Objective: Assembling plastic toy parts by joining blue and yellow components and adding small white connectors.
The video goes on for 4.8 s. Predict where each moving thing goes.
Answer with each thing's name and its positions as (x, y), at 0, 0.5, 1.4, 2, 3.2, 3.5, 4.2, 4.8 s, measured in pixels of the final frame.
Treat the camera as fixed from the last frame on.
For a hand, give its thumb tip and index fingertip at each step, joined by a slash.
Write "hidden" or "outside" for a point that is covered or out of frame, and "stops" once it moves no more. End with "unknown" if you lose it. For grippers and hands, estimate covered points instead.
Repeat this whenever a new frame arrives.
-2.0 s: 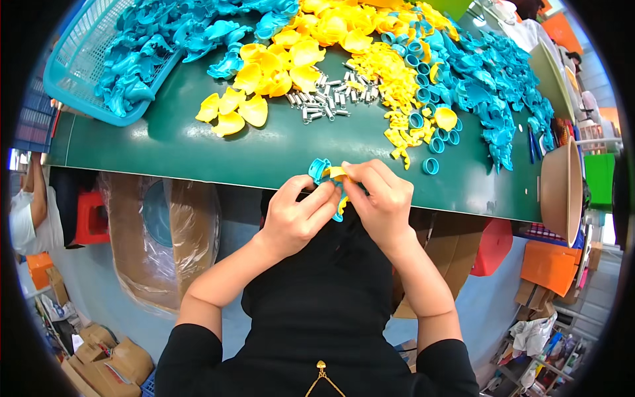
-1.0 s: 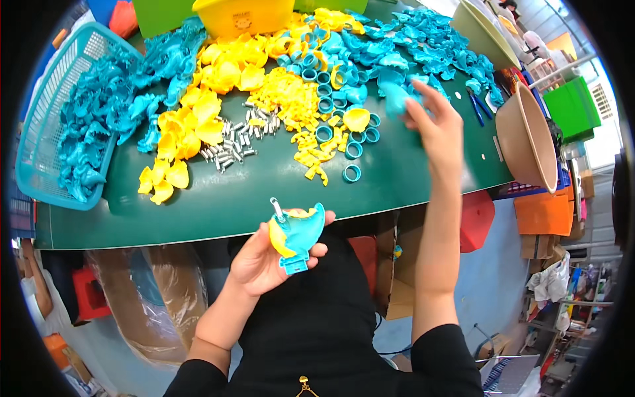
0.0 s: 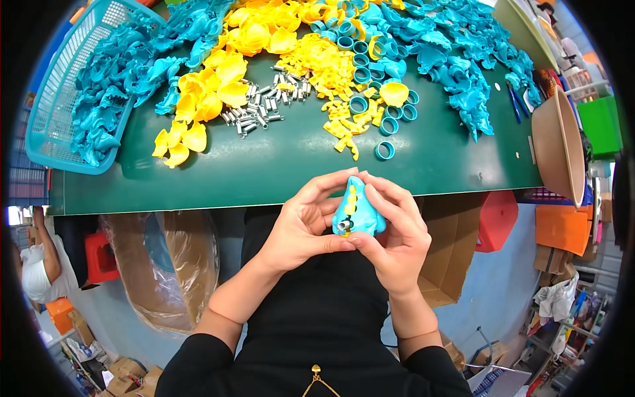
blue toy shell with spring and yellow spine: (343, 210) (344, 202) (330, 186) (400, 135) hidden hidden hidden hidden
yellow belly piece: (346, 235) (347, 212) hidden hidden hidden hidden hidden hidden
blue toy half shell: (365, 210) (354, 229) (336, 191) (397, 140) hidden hidden hidden hidden
blue toy half shell: hidden hidden hidden hidden (172, 97) (287, 179) (298, 196) (294, 200)
left hand: (354, 247)/(353, 170) (322, 214)/(338, 177) (338, 198)/(333, 174) (308, 170)/(326, 153) (171, 114)/(165, 114) (288, 209)/(284, 195) (291, 208)/(287, 210) (287, 209)/(282, 213)
right hand: (346, 236)/(366, 186) (340, 241)/(369, 195) (340, 199)/(344, 177) (390, 149)/(405, 117) (316, 139)/(313, 129) (290, 121)/(292, 113) (327, 208)/(324, 207) (315, 208)/(314, 213)

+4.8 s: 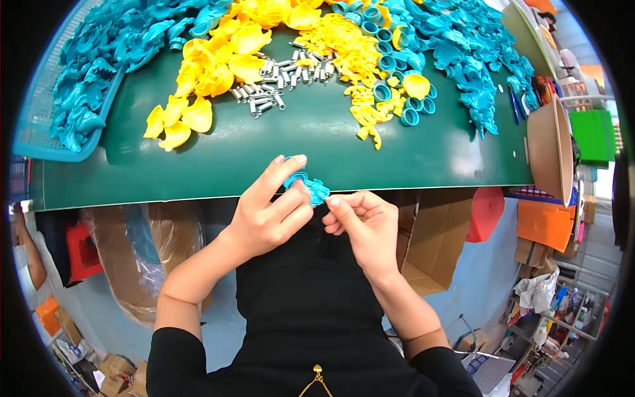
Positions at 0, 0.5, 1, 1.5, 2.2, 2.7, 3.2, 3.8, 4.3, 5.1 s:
blue toy half shell: (309, 188) (320, 192) (340, 171) (324, 166) (313, 170) (304, 166) (303, 163) (358, 217) (356, 224) (349, 195)
small metal spring: (328, 199) (343, 177) (346, 150) (333, 144) (344, 168) hidden hidden (361, 182) (334, 191) (349, 214)
small yellow spine piece: (377, 142) (371, 134) (352, 169) (338, 165) (328, 185) (323, 191) (322, 189) (374, 205) (358, 202) (355, 187)
yellow belly piece: hidden hidden hidden hidden (337, 62) (315, 154) (318, 155) (340, 207) (330, 227) (351, 223)
blue toy half shell: hidden hidden hidden hidden hidden hidden hidden hidden (443, 78) (373, 198)
left hand: (301, 197)/(296, 202) (295, 209)/(308, 193) (326, 197)/(337, 176) (310, 195)/(325, 178) (305, 194)/(314, 180) (306, 193)/(309, 183) (310, 191)/(309, 184) (328, 205)/(363, 187) (317, 220)/(350, 194) (355, 233)/(353, 157)
right hand: (331, 197)/(328, 201) (382, 140)/(386, 135) (359, 175)/(365, 172) (363, 129)/(362, 123) (338, 56)/(325, 36) (325, 157)/(326, 146) (331, 173)/(333, 157) (415, 64)/(422, 53) (457, 102)/(456, 80) (353, 221)/(373, 173)

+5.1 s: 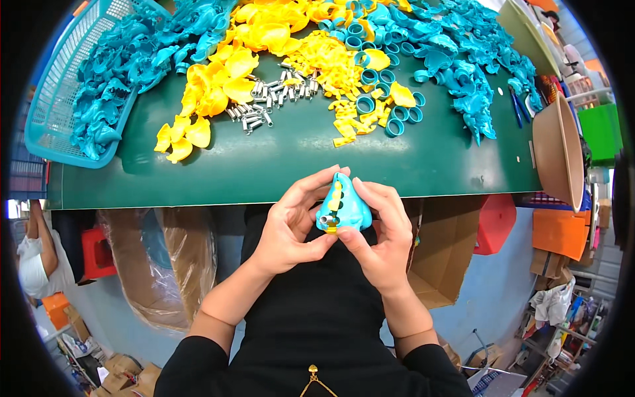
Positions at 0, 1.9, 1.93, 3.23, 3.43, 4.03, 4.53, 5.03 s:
blue toy half shell: (330, 204) (378, 167) (403, 154) (454, 230) (442, 237) hidden hidden hidden
small metal spring: (330, 222) (410, 171) (432, 157) hidden hidden hidden hidden hidden
small yellow spine piece: (335, 197) (383, 164) (414, 147) hidden hidden hidden hidden hidden
blue toy half shell: (353, 206) (375, 175) (403, 163) (457, 233) (445, 240) hidden hidden hidden
blue toy half shell: hidden hidden hidden hidden hidden (149, 87) (248, 175) (272, 190)
left hand: (336, 240)/(334, 168) (337, 196)/(334, 164) (336, 191)/(333, 160) (162, 80)/(157, 71) (157, 74)/(153, 72) (149, 86)/(148, 87) (248, 194)/(246, 186) (283, 203)/(270, 199)
right hand: (335, 229)/(354, 183) (355, 197)/(378, 142) (376, 179)/(400, 130) (455, 227)/(456, 224) (449, 223)/(444, 226) (450, 222)/(459, 228) (285, 123)/(288, 120) (304, 136)/(306, 129)

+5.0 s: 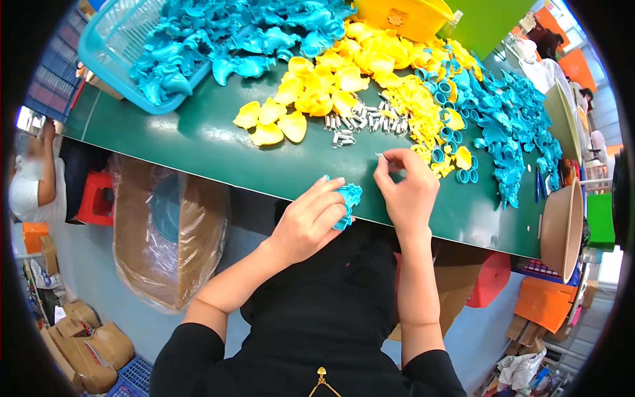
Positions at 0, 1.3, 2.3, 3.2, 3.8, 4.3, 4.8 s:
blue toy half shell: (345, 202) (502, 197) (489, 199) stops
blue toy half shell: hidden (366, 181) (371, 212) (382, 199) (365, 195) (360, 190) (360, 186)
small metal spring: (380, 156) hidden (388, 206) (388, 180) (387, 187) (383, 199) hidden
small yellow spine piece: hidden hidden (414, 179) (395, 200) (378, 203) (368, 207) (370, 208)
yellow belly piece: hidden hidden (344, 102) (344, 102) (344, 102) (333, 103) (376, 180)
left hand: (345, 216)/(339, 209) (327, 198)/(340, 185) (359, 224)/(358, 216) (374, 221)/(378, 214) (349, 215)/(359, 207) (350, 211)/(356, 204) (348, 213)/(361, 201)
right hand: (381, 163)/(387, 158) (492, 203)/(494, 196) (391, 211)/(390, 205) (397, 213)/(402, 206) (391, 129)/(390, 120) (338, 106)/(333, 94) (384, 182)/(386, 175)

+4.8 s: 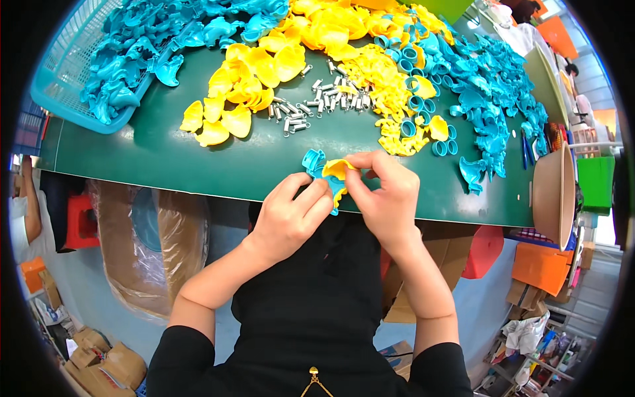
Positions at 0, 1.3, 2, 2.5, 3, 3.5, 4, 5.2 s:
blue toy half shell: (471, 174) (471, 174) (471, 174) (477, 165) (454, 187) (408, 223) (402, 231) (383, 201)
blue toy half shell: (325, 175) (327, 178) (327, 184) (386, 243) (398, 211) (382, 217) (382, 225) (374, 191)
small metal spring: hidden hidden hidden (394, 210) (382, 199) (381, 231) (377, 239) (401, 190)
small yellow spine piece: (338, 198) (339, 200) (341, 200) (406, 232) (401, 196) (391, 212) (389, 219) (381, 190)
yellow belly piece: (337, 169) (340, 168) (344, 171) (385, 232) (402, 230) (395, 244) hidden hidden
left hand: (317, 205)/(328, 191) (320, 204)/(324, 198) (327, 216)/(326, 193) (369, 214)/(394, 215) (381, 223)/(393, 180) (380, 250)/(389, 180) (384, 250)/(385, 180) (379, 203)/(380, 182)
right hand: (351, 168)/(352, 160) (345, 170)/(351, 165) (350, 184)/(352, 167) (468, 183)/(475, 170) (438, 198)/(455, 174) (387, 239)/(406, 199) (374, 252)/(397, 204) (388, 199)/(389, 180)

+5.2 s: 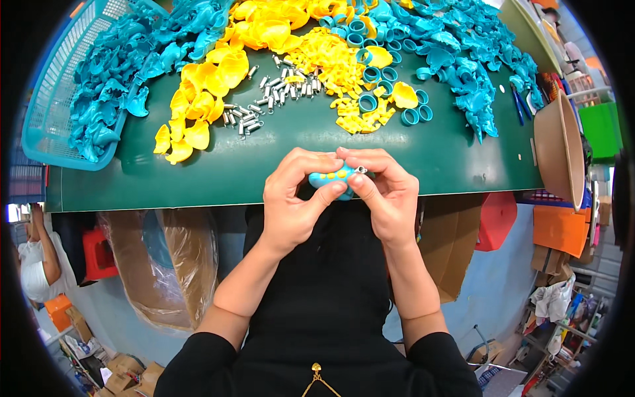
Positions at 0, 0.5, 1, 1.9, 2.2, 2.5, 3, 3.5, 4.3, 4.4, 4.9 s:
blue toy half shell: (337, 186) (429, 109) (407, 115) hidden hidden hidden hidden hidden hidden hidden hidden
blue toy half shell: (331, 177) (428, 104) (404, 107) hidden hidden hidden hidden hidden hidden hidden hidden
small metal spring: (360, 171) (447, 108) (419, 102) hidden hidden hidden hidden hidden hidden hidden hidden
blue toy half shell: (137, 102) (137, 102) (137, 102) (132, 107) (235, 177) (260, 187) (263, 189) (258, 187) (255, 181) (253, 183) (248, 189)
small metal spring: hidden hidden hidden hidden hidden (274, 166) (275, 171) (272, 165) (284, 175) (283, 177) hidden
yellow belly piece: hidden (198, 140) (198, 140) (198, 140) (198, 140) (198, 140) (198, 140) (198, 140) (271, 143) (258, 161) (236, 177)
left hand: (341, 188)/(335, 167) (335, 185)/(336, 163) (343, 170)/(345, 147) (140, 115)/(136, 110) (235, 197)/(236, 185) (266, 207)/(264, 200) (268, 208)/(265, 203) (263, 203)/(260, 200) (261, 200)/(263, 193) (261, 197)/(262, 190) (257, 203)/(259, 197)
right hand: (347, 182)/(344, 163) (420, 121)/(437, 94) (390, 132)/(412, 100) (416, 209)/(415, 207) (263, 136)/(261, 128) (279, 163)/(279, 154) (275, 168)/(277, 166) (269, 163)/(278, 166) (289, 134)/(286, 120) (283, 151)/(278, 140) (266, 173)/(261, 169)

